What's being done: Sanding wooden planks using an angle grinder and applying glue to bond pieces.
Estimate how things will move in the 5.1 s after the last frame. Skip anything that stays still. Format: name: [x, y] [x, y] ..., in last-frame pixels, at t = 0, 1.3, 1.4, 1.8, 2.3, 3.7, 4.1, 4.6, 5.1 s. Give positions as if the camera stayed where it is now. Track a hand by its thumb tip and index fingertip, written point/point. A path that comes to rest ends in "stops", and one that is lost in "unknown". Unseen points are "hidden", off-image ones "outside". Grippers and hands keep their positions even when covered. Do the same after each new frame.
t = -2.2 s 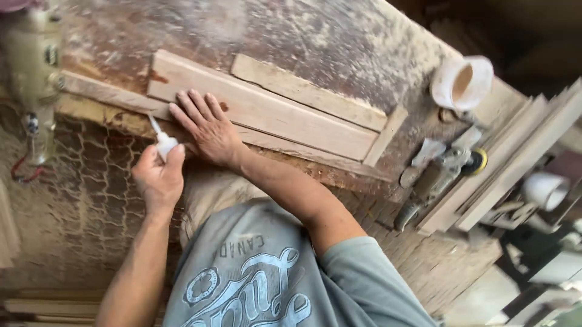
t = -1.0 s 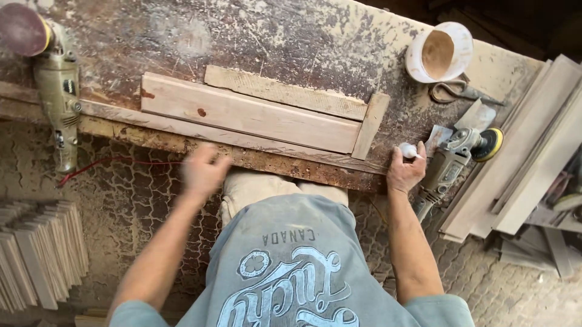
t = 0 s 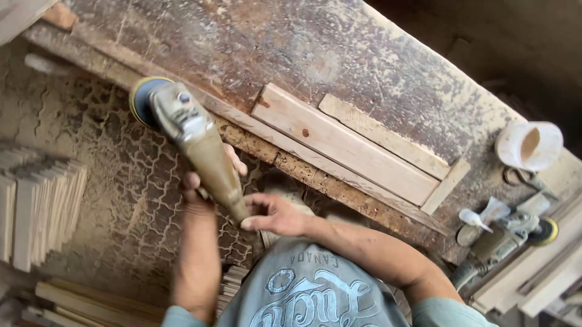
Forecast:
olive angle grinder with red cord: [200, 145] [285, 149] [257, 133] [264, 133] [264, 130] [364, 207] [273, 138] [426, 213] [299, 160]
left hand: [187, 178]/[236, 163] [284, 174]/[268, 153] [263, 159]/[244, 136] [266, 158]/[251, 143] [269, 154]/[250, 134] [354, 231]/[344, 206] [292, 159]/[260, 135] [408, 235]/[400, 210] [305, 184]/[284, 166]
right hand: [244, 231]/[236, 215] [396, 183]/[419, 157] [396, 184]/[419, 157] [397, 182]/[418, 155] [396, 181]/[418, 155] [438, 191]/[440, 185] [427, 209]/[428, 204] [436, 214]/[433, 211] [426, 198]/[429, 192]

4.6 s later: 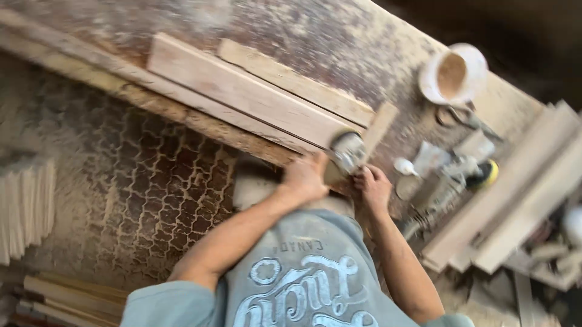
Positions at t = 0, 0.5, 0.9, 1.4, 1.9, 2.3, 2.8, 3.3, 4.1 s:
olive angle grinder with red cord: [340, 163] [192, 114] [255, 133] [114, 110] [135, 176] [134, 169] [134, 157] stops
pale wooden plank with knots: [255, 94] [255, 94] [255, 94] [272, 85] [269, 88] [208, 38] [207, 36] [199, 37] [188, 41]
left hand: [326, 189]/[318, 164] [202, 140]/[182, 124] [248, 162]/[237, 141] [132, 132]/[112, 119] [146, 187]/[137, 186] [146, 182]/[132, 178] [144, 171]/[130, 167] [146, 173]/[132, 168] [148, 171]/[138, 168]
right hand: [366, 168]/[366, 166] [349, 151]/[355, 144] [318, 102]/[323, 93] [232, 82]/[230, 54] [218, 72]/[242, 69] [154, 81]/[150, 51] [156, 81]/[156, 47] [156, 80]/[155, 48] [161, 82]/[160, 50]

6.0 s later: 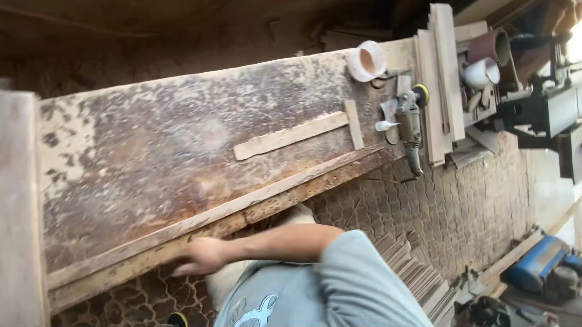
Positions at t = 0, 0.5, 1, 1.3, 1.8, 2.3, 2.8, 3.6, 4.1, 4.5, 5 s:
olive angle grinder with red cord: hidden hidden hidden [260, 309] [286, 320] [294, 325] [258, 303] [278, 203] [335, 170] [238, 239] outside
pinkish-brown wooden plank: [435, 95] [435, 95] [445, 94] [449, 95] [332, 152] [278, 164] [292, 164] [278, 169] stops
right hand: [178, 275]/[170, 266] [412, 150]/[427, 145] [433, 149]/[429, 143] [434, 144]/[440, 152] [380, 162]/[367, 154] [304, 171]/[293, 158] [335, 161]/[327, 148] [358, 173]/[356, 160] [365, 176]/[363, 165] [337, 213]/[321, 201] [277, 316]/[240, 293]

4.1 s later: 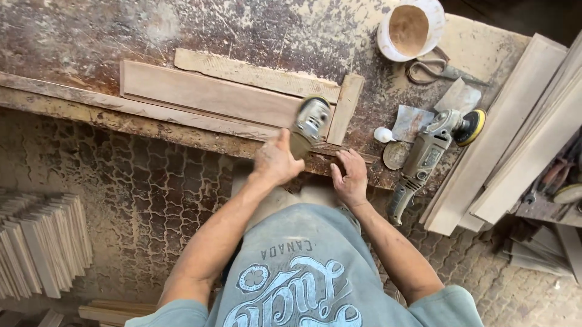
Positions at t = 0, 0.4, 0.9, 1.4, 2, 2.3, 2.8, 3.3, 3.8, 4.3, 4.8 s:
small white glue bottle: [384, 135] [384, 135] [384, 135] [384, 135] [384, 135] [384, 135] [310, 143] [255, 144] [246, 140] [262, 118] [272, 134]
olive angle grinder with red cord: [304, 136] [121, 132] outside [51, 114] [35, 64] [44, 71] stops
pinkish-brown wooden plank: [223, 98] [223, 98] [223, 98] [223, 98] [223, 98] [223, 98] [223, 98] [223, 98] [223, 98] [223, 98] [240, 100]
left hand: [299, 160]/[284, 137] [156, 146]/[127, 134] outside [57, 115]/[67, 106] [57, 70]/[13, 57] [156, 109]/[111, 88] [309, 160]/[306, 150] [266, 156]/[254, 141] [256, 151]/[249, 141] [267, 132]/[255, 128] [268, 145]/[261, 136]
right hand: [330, 164]/[335, 152] [233, 175]/[232, 153] [94, 210]/[85, 172] [118, 182]/[125, 154] [288, 154]/[305, 146] [354, 128]/[384, 126] [300, 146]/[307, 133] [391, 21]/[386, 17] [399, 6]/[398, 17] [321, 138]/[329, 134] [286, 135]/[324, 128]

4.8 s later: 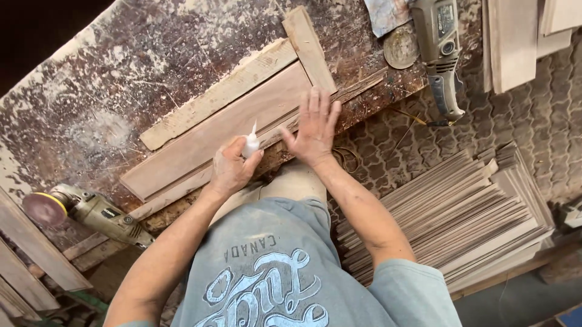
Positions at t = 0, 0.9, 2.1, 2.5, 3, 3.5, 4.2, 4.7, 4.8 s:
small white glue bottle: [251, 144] [278, 128] [273, 130] [285, 124] [274, 132] [261, 138] [101, 196] [204, 174] [225, 163]
pinkish-brown wooden plank: [220, 132] [197, 141] stops
left hand: [264, 151]/[253, 149] [275, 136]/[269, 140] [277, 141]/[271, 140] [289, 133]/[283, 137] [278, 141]/[272, 144] [269, 147]/[265, 145] [124, 186]/[121, 192] [227, 167]/[223, 166] [246, 166]/[239, 163]
right hand: [279, 127]/[304, 93] [331, 95]/[351, 69] [329, 94]/[352, 67] [331, 94]/[354, 66] [332, 95]/[356, 67] [336, 90]/[358, 60] [301, 130]/[311, 109] [224, 168]/[234, 153] [242, 158]/[250, 139]

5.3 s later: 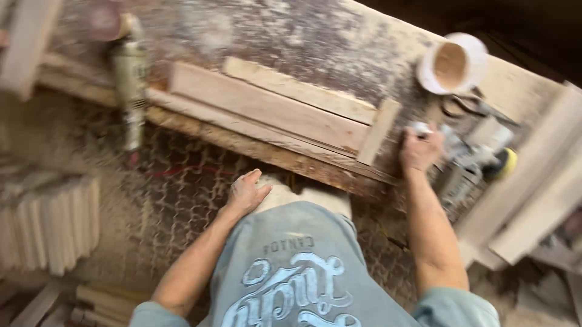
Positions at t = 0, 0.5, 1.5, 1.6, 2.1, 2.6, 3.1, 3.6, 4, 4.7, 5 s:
small white glue bottle: [419, 131] [409, 123] stops
olive angle grinder with red cord: [130, 73] [156, 78] [138, 128] [145, 138] [186, 158] [201, 166] [204, 169] [176, 186] [173, 197] [87, 215] [49, 241]
left hand: [272, 188]/[262, 176] [174, 104]/[153, 94] [143, 132]/[146, 121] [164, 133]/[152, 127] [207, 157]/[185, 145] [224, 162]/[201, 150] [216, 172]/[199, 155] [160, 203]/[202, 166] [165, 215]/[205, 179] [82, 242]/[86, 186] [47, 270]/[76, 230]
right hand: [407, 128]/[428, 122] [375, 167]/[388, 161] [183, 192]/[197, 174] [195, 196]/[209, 179] [227, 213]/[237, 193] [239, 220]/[244, 188] [251, 227]/[256, 199] [251, 230]/[234, 227] [244, 231]/[228, 239] [204, 240]/[189, 234] [156, 271]/[144, 262]

